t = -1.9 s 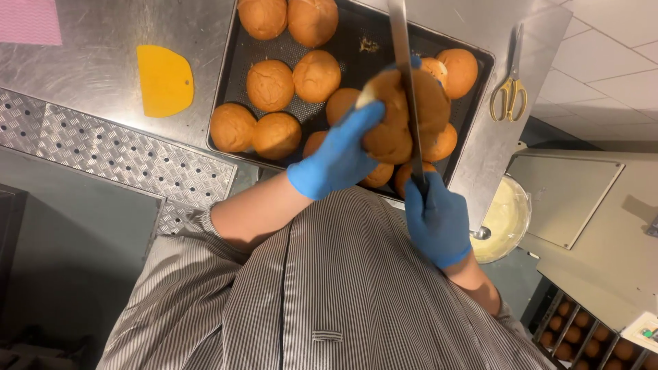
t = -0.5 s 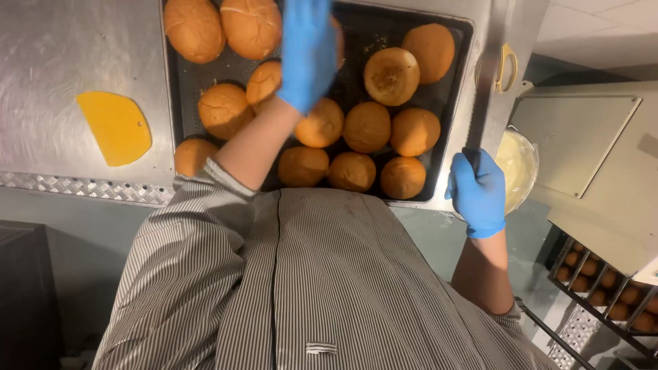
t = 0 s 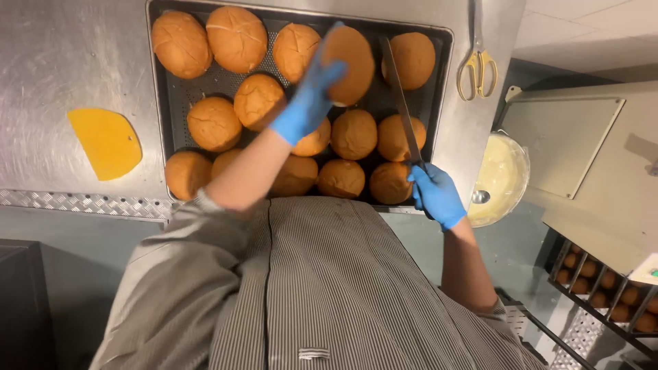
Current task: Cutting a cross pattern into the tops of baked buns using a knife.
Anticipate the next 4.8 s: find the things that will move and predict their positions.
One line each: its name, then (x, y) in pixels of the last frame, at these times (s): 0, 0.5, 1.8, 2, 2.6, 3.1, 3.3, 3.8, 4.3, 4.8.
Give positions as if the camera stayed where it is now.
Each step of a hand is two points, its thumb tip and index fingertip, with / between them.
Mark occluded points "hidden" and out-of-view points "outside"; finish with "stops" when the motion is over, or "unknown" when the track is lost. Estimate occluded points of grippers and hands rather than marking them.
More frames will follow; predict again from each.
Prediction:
long serrated knife: (404, 115) (353, 122) (322, 135) (352, 134) (326, 138) (313, 107) (310, 126) (352, 132) (367, 121) (367, 103)
round golden bun: (347, 65) (322, 128) (316, 154) (297, 145) (294, 142) (329, 152) (314, 154) (316, 128) (364, 141) (376, 116)
left hand: (342, 72)/(339, 32) (281, 119)/(332, 90) (263, 136)/(313, 124) (247, 129)/(304, 112) (251, 140)/(295, 110) (274, 156)/(320, 127) (238, 136)/(308, 114) (266, 134)/(311, 106) (318, 141)/(352, 126) (345, 138)/(359, 128)
right hand: (416, 169)/(412, 182) (379, 210)/(385, 204) (376, 227)/(377, 224) (383, 233)/(388, 227) (373, 233)/(379, 230) (367, 221)/(372, 214) (375, 217)/(385, 216) (373, 225)/(376, 220) (374, 214)/(380, 212) (380, 200)/(386, 200)

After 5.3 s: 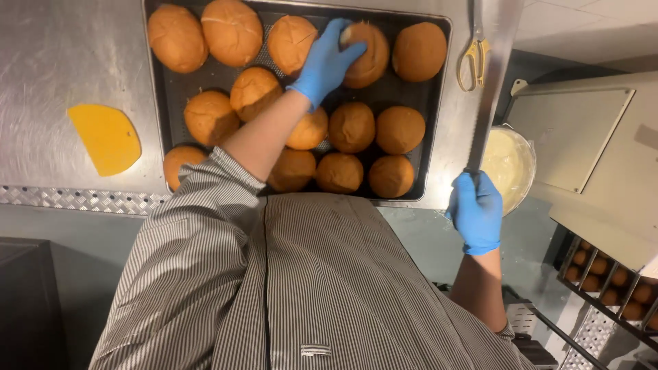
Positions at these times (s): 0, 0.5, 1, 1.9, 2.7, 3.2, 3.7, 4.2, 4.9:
long serrated knife: (486, 98) (561, 82) (508, 58) (281, 142) (277, 144) (310, 140) (310, 137) (293, 126) (333, 163)
round golden bun: (364, 53) (345, 51) stops
round golden bun with pale spot: (419, 51) (438, 50) (408, 127) (243, 134) (269, 162) (276, 147) (310, 163) (303, 157) (275, 158)
left hand: (359, 39)/(349, 19) (422, 77)/(452, 14) (397, 168)/(387, 63) (180, 160)/(247, 107) (178, 160)/(263, 136) (221, 154)/(273, 125) (269, 173)/(307, 158) (258, 169)/(302, 156) (214, 140)/(276, 125)
right hand: (459, 177)/(452, 186) (500, 165)/(492, 171) (453, 135)/(433, 122) (335, 234)/(344, 233) (341, 233)/(351, 233) (351, 234)/(356, 228) (349, 229)/(355, 226) (340, 219)/(349, 218) (366, 235)/(372, 227)

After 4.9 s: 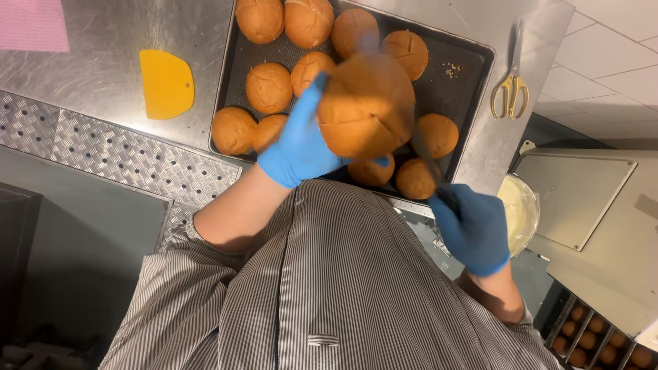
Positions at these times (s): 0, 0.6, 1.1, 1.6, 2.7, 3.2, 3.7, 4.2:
long serrated knife: (409, 128) (410, 102) (413, 107) (490, 108) (320, 35) (314, 62) (303, 104) (346, 101)
round golden bun with pale spot: (366, 107) (396, 99) (412, 89) (449, 64) (448, 85) stops
round golden bun: (269, 88) (269, 88) (269, 88) (269, 88) (277, 89) (208, 81) (282, 86) (329, 91)
left hand: (320, 76)/(373, 78) (362, 99)/(378, 97) (378, 71)/(421, 65) (439, 51)/(423, 41) (284, 99)/(268, 69) (150, 98)/(205, 51) (218, 105)/(277, 47) (302, 114)/(334, 94)
right hand: (428, 200)/(433, 195) (416, 185)/(419, 183) (421, 198)/(427, 192) (472, 182)/(477, 190) (317, 72)/(312, 68) (328, 112)/(331, 117) (362, 184)/(368, 174) (377, 189)/(382, 185)

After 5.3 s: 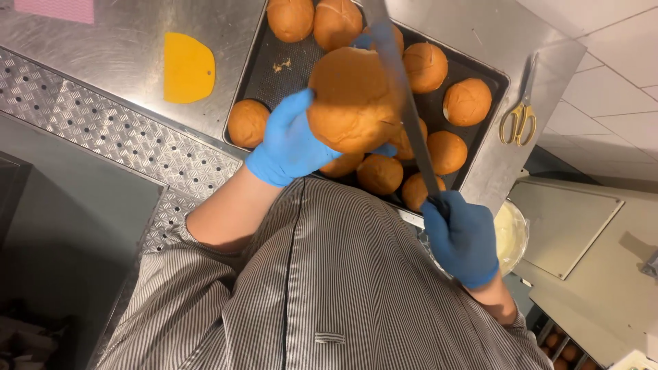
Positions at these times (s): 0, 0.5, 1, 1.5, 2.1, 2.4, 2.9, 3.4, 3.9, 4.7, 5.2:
long serrated knife: (409, 111) (379, 109) (378, 115) (370, 109) (409, 104) (392, 109) (400, 102) (370, 90) (440, 93) (494, 100) (398, 105)
round golden bun: (355, 100) (364, 90) (372, 109) (370, 110) (389, 114) (376, 83) (396, 105) (354, 72) (290, 71) (281, 67) (281, 67)
round golden bun: (339, 72) (339, 72) (339, 72) (339, 72) (339, 72) (339, 72) (339, 72) (339, 72) (339, 72) (411, 118) (363, 112)
left hand: (307, 85)/(368, 75) (320, 78)/(364, 65) (323, 93)/(368, 78) (285, 77)/(369, 64) (359, 102)/(387, 71) (339, 76)/(376, 65) (356, 98)/(387, 86) (313, 96)/(342, 92) (281, 59)/(269, 34) (399, 145)/(415, 91) (313, 73)/(379, 69)
right hand: (427, 206)/(430, 202) (406, 202)/(415, 201) (403, 205)/(409, 207) (411, 199)/(422, 200) (410, 192)/(412, 193) (404, 205)/(412, 205) (400, 185)/(408, 190) (384, 164)/(393, 164) (439, 162)/(438, 168) (446, 141)/(439, 128) (414, 190)/(421, 184)

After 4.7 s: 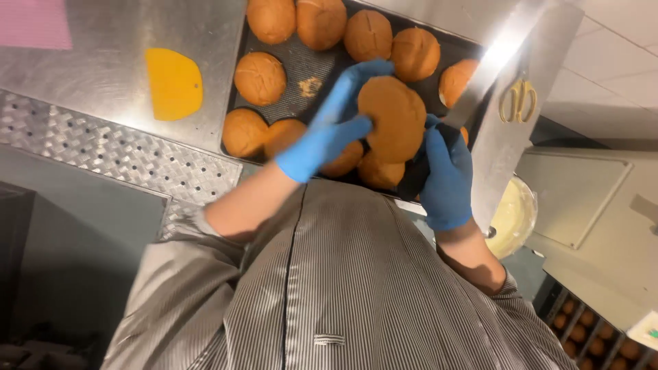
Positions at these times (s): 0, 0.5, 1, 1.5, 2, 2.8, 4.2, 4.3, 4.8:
long serrated knife: (478, 87) (380, 103) (369, 109) (350, 110) (358, 110) (379, 103) (392, 102) (385, 105) (380, 105)
round golden bun: (392, 117) (342, 116) (366, 133) (343, 114) (358, 124) (361, 109) (370, 106) (363, 90) (366, 91)
left hand: (382, 145)/(392, 89) (287, 81)/(355, 69) (338, 126)/(369, 102) (311, 100)/(358, 78) (308, 127)/(354, 126) (322, 103)/(372, 74) (335, 92)/(379, 74) (326, 76)/(366, 62) (317, 75)/(370, 75)
right hand: (433, 134)/(426, 120) (403, 188)/(411, 181) (389, 186)/(399, 184) (385, 197)/(397, 196) (397, 197)/(388, 192) (403, 183)/(413, 186) (400, 187)/(408, 189) (400, 194)/(406, 195) (400, 206)/(405, 205)

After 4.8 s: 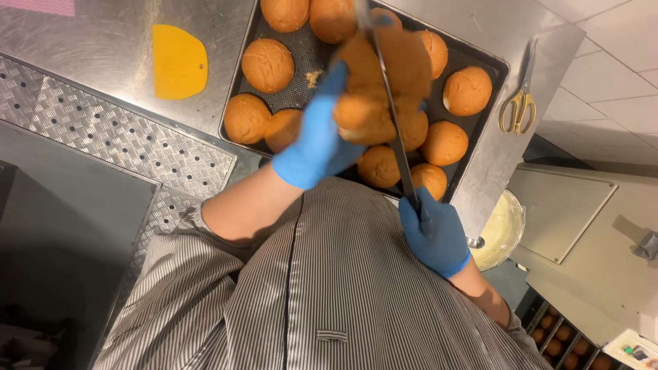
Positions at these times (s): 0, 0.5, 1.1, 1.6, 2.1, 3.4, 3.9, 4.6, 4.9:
long serrated knife: (391, 103) (372, 103) (456, 103) (508, 97) (456, 93) (372, 106) (379, 115) (410, 110) (403, 111)
round golden bun: (382, 85) (361, 85) (310, 73) stops
round golden bun: hidden hidden (365, 108) (370, 106) (378, 103) (358, 84) (374, 95) (379, 99) (387, 100)
round golden bun: (413, 128) (413, 128) (413, 128) (431, 120) hidden (428, 131) stops
left hand: (335, 66)/(386, 70) (355, 82)/(355, 79) (357, 114)/(358, 72) (409, 149)/(432, 84) (342, 113)/(374, 83) (305, 89)/(347, 88) (327, 94)/(379, 84) (330, 74)/(384, 67) (340, 79)/(390, 70)
right hand: (404, 204)/(409, 203) (387, 169)/(399, 172) (446, 173)/(443, 183) (458, 141)/(455, 135) (435, 113)/(417, 116) (406, 200)/(399, 196) (399, 199)/(399, 194) (427, 204)/(419, 205) (424, 195)/(421, 193)

